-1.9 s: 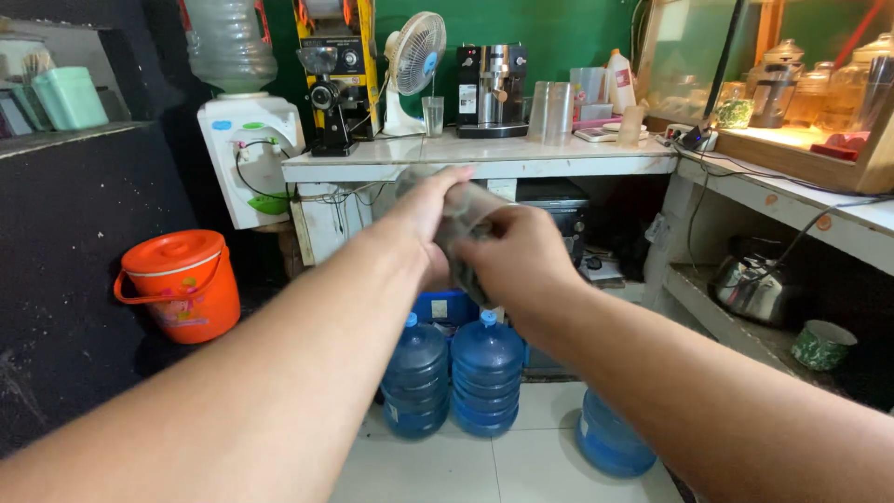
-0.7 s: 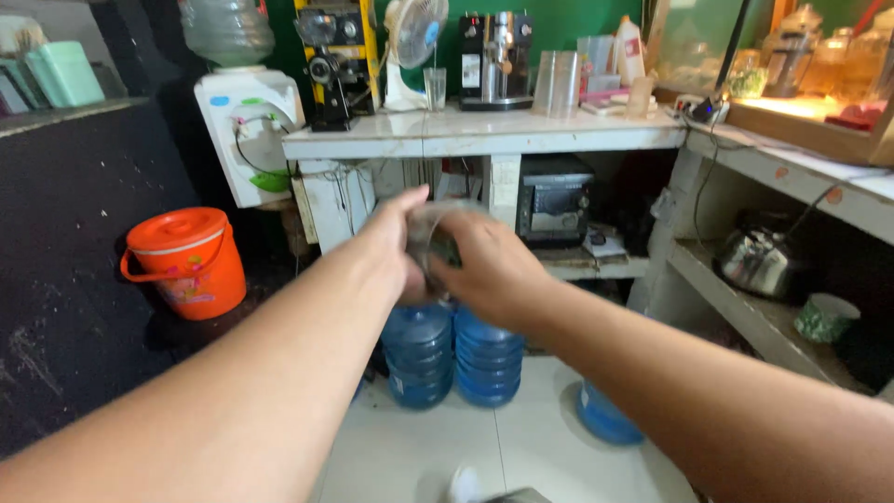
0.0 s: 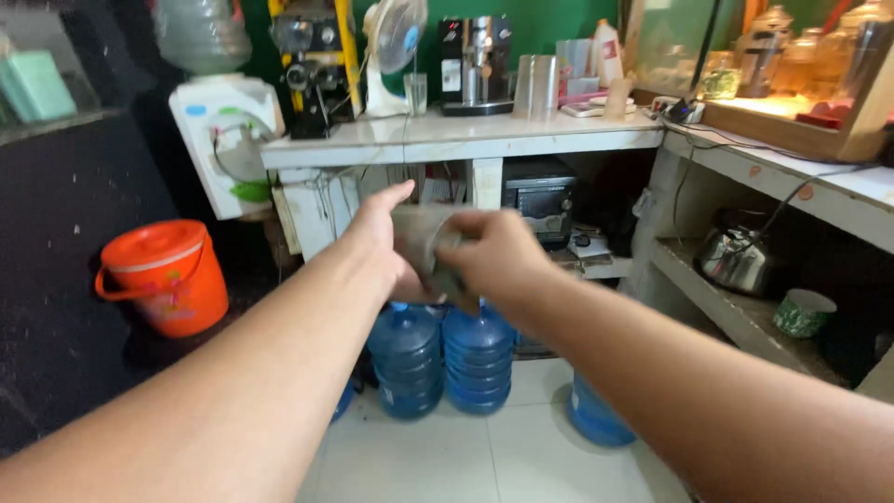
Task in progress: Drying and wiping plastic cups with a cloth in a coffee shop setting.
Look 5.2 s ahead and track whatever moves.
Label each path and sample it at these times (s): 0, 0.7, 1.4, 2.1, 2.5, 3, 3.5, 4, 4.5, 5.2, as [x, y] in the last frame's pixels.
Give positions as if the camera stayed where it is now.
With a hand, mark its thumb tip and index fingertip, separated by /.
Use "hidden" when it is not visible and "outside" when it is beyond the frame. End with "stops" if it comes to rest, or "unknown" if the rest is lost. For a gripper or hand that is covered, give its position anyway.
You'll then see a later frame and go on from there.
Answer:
clear plastic cup: [423, 238] [476, 92] [467, 80] [474, 111] [468, 121] [471, 112] [473, 115] [454, 104] [471, 114] [468, 135]
green patterned cloth: [447, 265] [486, 106] [478, 83] [479, 115] [477, 117] [480, 114] [481, 118] [471, 110] [475, 88] [475, 103]
left hand: [416, 177]/[437, 204] [485, 66]/[497, 89] [475, 64]/[484, 74] [479, 96]/[483, 105] [478, 105]/[481, 118] [481, 100]/[482, 113] [477, 99]/[481, 116] [451, 88]/[462, 100] [463, 94]/[477, 103] [459, 115]/[471, 124]
right hand: [439, 252]/[431, 236] [489, 94]/[483, 100] [468, 88]/[473, 88] [480, 112]/[477, 111] [469, 117]/[475, 119] [470, 114]/[475, 116] [474, 116]/[478, 118] [480, 106]/[476, 106] [473, 91]/[470, 90] [479, 86]/[469, 101]

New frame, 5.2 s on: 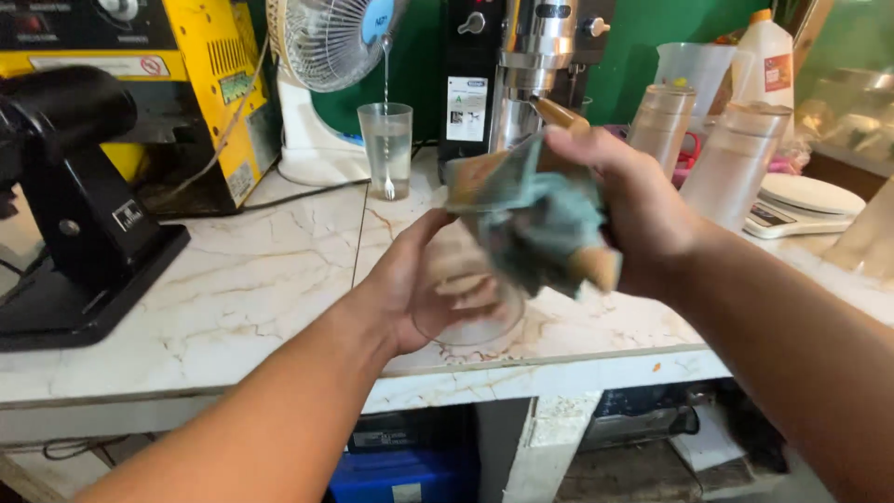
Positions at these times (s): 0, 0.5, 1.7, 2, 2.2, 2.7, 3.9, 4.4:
clear plastic cup: [468, 279] [451, 269] [471, 264] [477, 264] [483, 267] [506, 284] [513, 229] [508, 233]
green patterned cloth: [531, 217] [492, 242] [511, 250] [516, 269] [532, 270] [540, 300] [557, 222] [539, 231]
left hand: [440, 210]/[476, 230] [420, 215]/[474, 246] [428, 216]/[483, 236] [430, 212]/[484, 233] [440, 219]/[490, 240] [466, 228]/[527, 255] [499, 190]/[526, 220] [499, 190]/[538, 212]
right hand: [566, 136]/[501, 202] [483, 215]/[460, 224] [488, 213]/[451, 236] [512, 218]/[452, 230] [506, 217]/[465, 235] [505, 244]/[508, 273] [539, 189]/[517, 214] [542, 195]/[517, 211]

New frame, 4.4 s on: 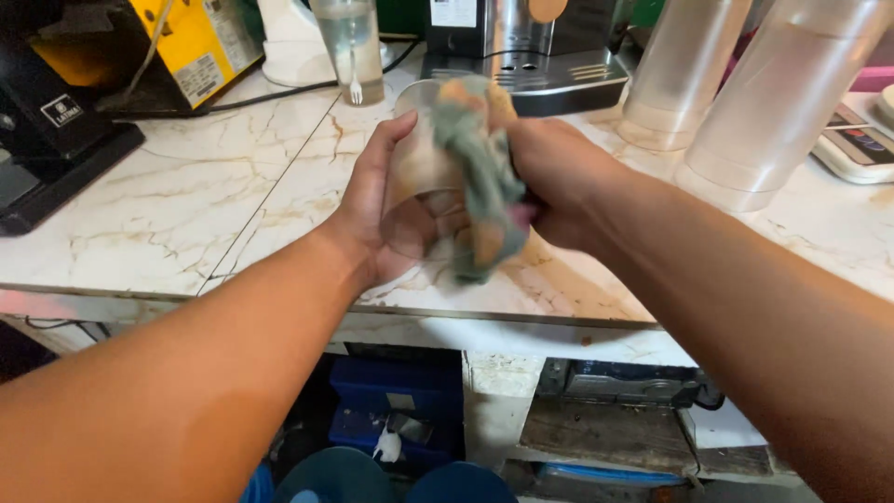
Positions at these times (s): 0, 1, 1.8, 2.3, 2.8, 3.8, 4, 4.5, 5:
clear plastic cup: [430, 175] [428, 177] [382, 211] [383, 214] [317, 144] [192, 78] [156, 27] [548, 145] [623, 228]
green patterned cloth: [478, 175] [481, 181] [503, 224] [520, 183] [437, 122] [372, 188] [372, 210] stops
left hand: [408, 114]/[485, 149] [400, 115]/[473, 142] [393, 115]/[498, 169] [415, 105]/[470, 189] [330, 71]/[399, 90] [184, 18]/[255, 65] outside/[260, 1] [556, 102]/[603, 120] [617, 131]/[620, 165]
right hand: [483, 124]/[450, 146] [415, 97]/[441, 149] [463, 124]/[411, 148] [493, 134]/[482, 136] [351, 124]/[411, 84] [390, 126]/[390, 110] [365, 124]/[429, 97] [540, 165]/[591, 182] [685, 140]/[661, 201]

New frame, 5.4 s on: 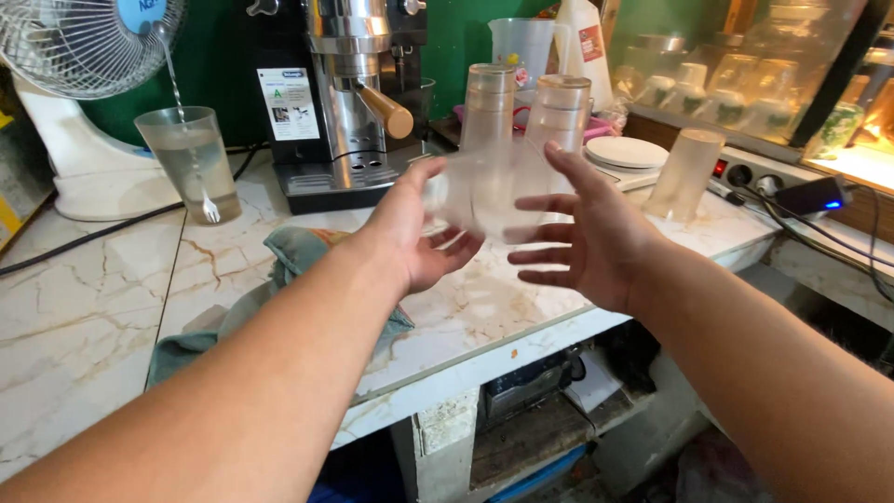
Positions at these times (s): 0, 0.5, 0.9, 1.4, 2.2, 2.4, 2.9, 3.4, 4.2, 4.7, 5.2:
clear plastic cup: [482, 193] [490, 201] outside [547, 117] [556, 122] [556, 122] hidden hidden hidden hidden hidden
left hand: [440, 161]/[452, 192] [480, 158]/[475, 180] [497, 223]/[484, 229] [502, 245]/[486, 248] [688, 243]/[665, 242] [766, 270]/[749, 275] outside outside outside outside outside
right hand: [550, 147]/[515, 206] [497, 185]/[482, 201] outside [515, 161]/[573, 109] [644, 252]/[634, 246] [739, 277]/[716, 274] outside outside outside outside outside

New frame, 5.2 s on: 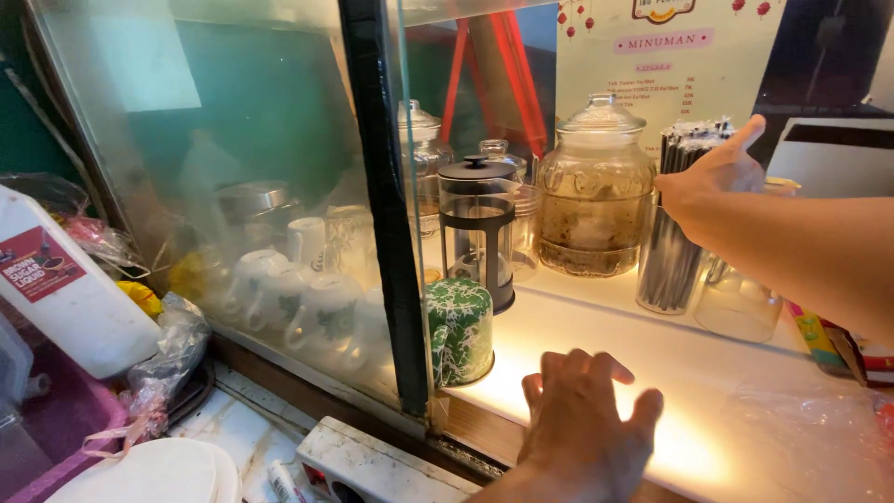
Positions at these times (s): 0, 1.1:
bunch of black wrapped straws: [680, 214] [769, 256]
left hand: [656, 402]/[617, 383] [755, 256]/[747, 224]
right hand: [661, 184]/[769, 123] [749, 214]/[832, 170]

